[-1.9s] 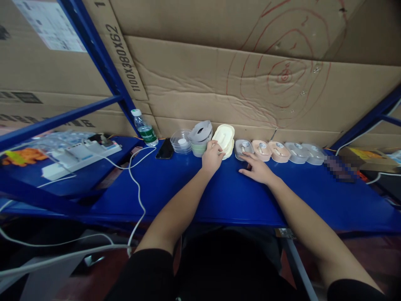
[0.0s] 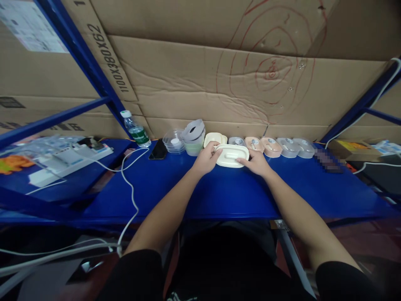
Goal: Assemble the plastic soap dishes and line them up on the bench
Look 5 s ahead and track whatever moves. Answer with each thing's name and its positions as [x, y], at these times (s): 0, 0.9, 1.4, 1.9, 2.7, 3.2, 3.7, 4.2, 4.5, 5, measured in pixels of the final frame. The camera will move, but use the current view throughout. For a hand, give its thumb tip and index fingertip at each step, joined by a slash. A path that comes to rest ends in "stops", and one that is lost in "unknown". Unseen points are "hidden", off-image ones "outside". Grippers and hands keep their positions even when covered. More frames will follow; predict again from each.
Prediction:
cream soap dish base: [232, 156] [228, 175] stops
gray slotted soap dish tray: [193, 130] [193, 130] [193, 131] [191, 127] [231, 142] [230, 154] [230, 165] [228, 171] stops
left hand: [220, 150]/[221, 147] [219, 162]/[216, 164] [195, 139]/[189, 131] [195, 140]/[193, 139] [222, 149]/[218, 151] [215, 142]/[220, 142] [219, 158]/[215, 165] [219, 165]/[212, 170] stops
right hand: [237, 158]/[241, 158] [234, 170]/[246, 173] [235, 170]/[246, 173] [235, 170]/[246, 173] [237, 158]/[239, 143] [243, 150]/[246, 152] [238, 156]/[246, 163] [234, 161]/[245, 169] stops

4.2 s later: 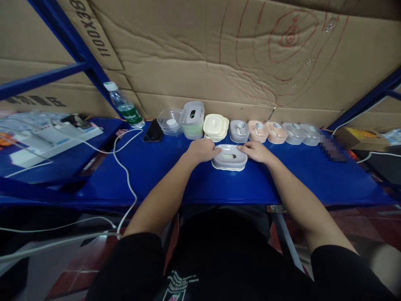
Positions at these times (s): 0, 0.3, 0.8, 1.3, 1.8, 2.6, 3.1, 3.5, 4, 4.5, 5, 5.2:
left hand: [220, 150]/[212, 155] [221, 151]/[213, 155] [221, 152]/[212, 157] [222, 152]/[213, 155] [222, 151]/[213, 154] [222, 150]/[213, 154] [223, 148]/[214, 153] [222, 147]/[214, 152] [223, 146]/[214, 152] [223, 146]/[217, 151] [223, 145]/[222, 150] [223, 146]/[222, 150]

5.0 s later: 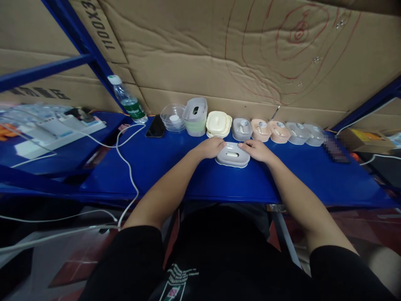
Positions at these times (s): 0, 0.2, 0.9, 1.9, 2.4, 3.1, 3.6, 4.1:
clear soap dish lid: [174, 116] [174, 116] [174, 116] [173, 115] [173, 116] [235, 137] [233, 143] [234, 151]
left hand: [225, 143]/[224, 147] [225, 144]/[224, 147] [225, 146]/[226, 146] [181, 121]/[176, 119] [175, 114]/[171, 117] [223, 120]/[219, 136] [228, 137]/[225, 130] [226, 165]/[229, 142]
right hand: [237, 144]/[243, 151] [237, 144]/[242, 151] [237, 146]/[241, 149] [236, 148]/[239, 150] [236, 149]/[239, 149] [237, 149]/[243, 129] [237, 160]/[240, 129] [241, 168]/[240, 145]

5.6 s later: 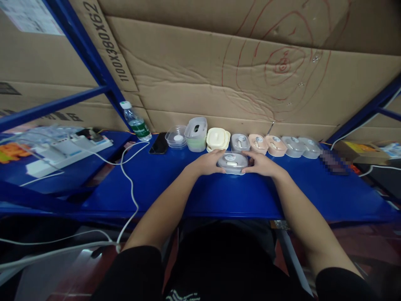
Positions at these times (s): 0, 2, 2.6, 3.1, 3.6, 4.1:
gray slotted soap dish tray: [232, 165] [292, 166] [312, 167] [318, 167] [326, 169] [326, 169]
clear soap dish lid: [232, 160] [292, 161] [312, 164] [318, 163] [327, 165] [327, 165]
left hand: [225, 173]/[226, 152] [228, 173]/[227, 156] [227, 172]/[227, 157] [228, 173]/[228, 157] [225, 156]/[224, 149] [217, 148]/[218, 141]
right hand: [241, 173]/[238, 153] [288, 165]/[291, 156] [310, 164]/[315, 158] [316, 158]/[326, 153] [241, 160]/[239, 153] [221, 167]/[219, 162]

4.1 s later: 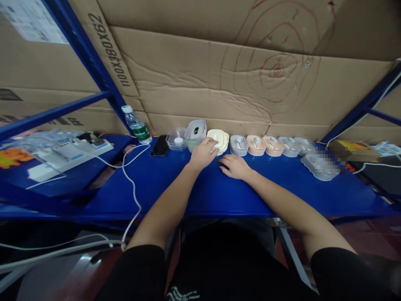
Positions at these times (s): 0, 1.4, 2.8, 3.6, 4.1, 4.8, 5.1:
cream soap dish base: [217, 140] [232, 148] [230, 169] stops
gray slotted soap dish tray: [196, 130] [196, 130] [197, 131] [223, 130] [236, 144] [232, 163] [230, 165]
left hand: [216, 148]/[217, 142] [218, 144]/[219, 134] [204, 141]/[201, 135] [219, 142]/[216, 143] [224, 145]/[222, 142] [223, 160]/[220, 164] [222, 161]/[217, 165]
right hand: [221, 167]/[218, 163] [245, 145]/[250, 152] [241, 165]/[246, 169] [240, 154]/[244, 151] unknown

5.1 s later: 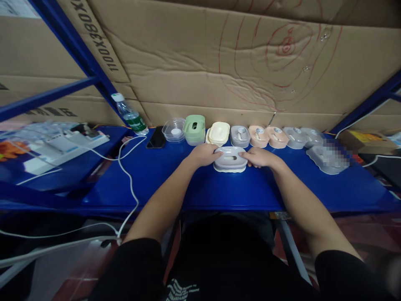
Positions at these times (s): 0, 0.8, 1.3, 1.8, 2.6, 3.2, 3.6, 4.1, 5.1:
clear soap dish lid: [175, 130] [175, 130] [175, 130] [175, 127] [150, 95] [228, 139] [228, 148] [228, 157] [228, 158]
left hand: [221, 153]/[216, 158] [222, 156]/[217, 158] [207, 132]/[205, 133] [179, 135]/[175, 130] [158, 113]/[161, 115] [213, 124]/[217, 135] [217, 133]/[219, 143] [221, 145]/[215, 159] [222, 148]/[216, 156]
right hand: [237, 153]/[249, 166] [236, 156]/[249, 167] [234, 155]/[247, 166] [234, 156]/[246, 164] [233, 155]/[245, 163] [244, 136]/[243, 137] [240, 138]/[248, 146] [236, 147]/[244, 154] [237, 148]/[245, 156]

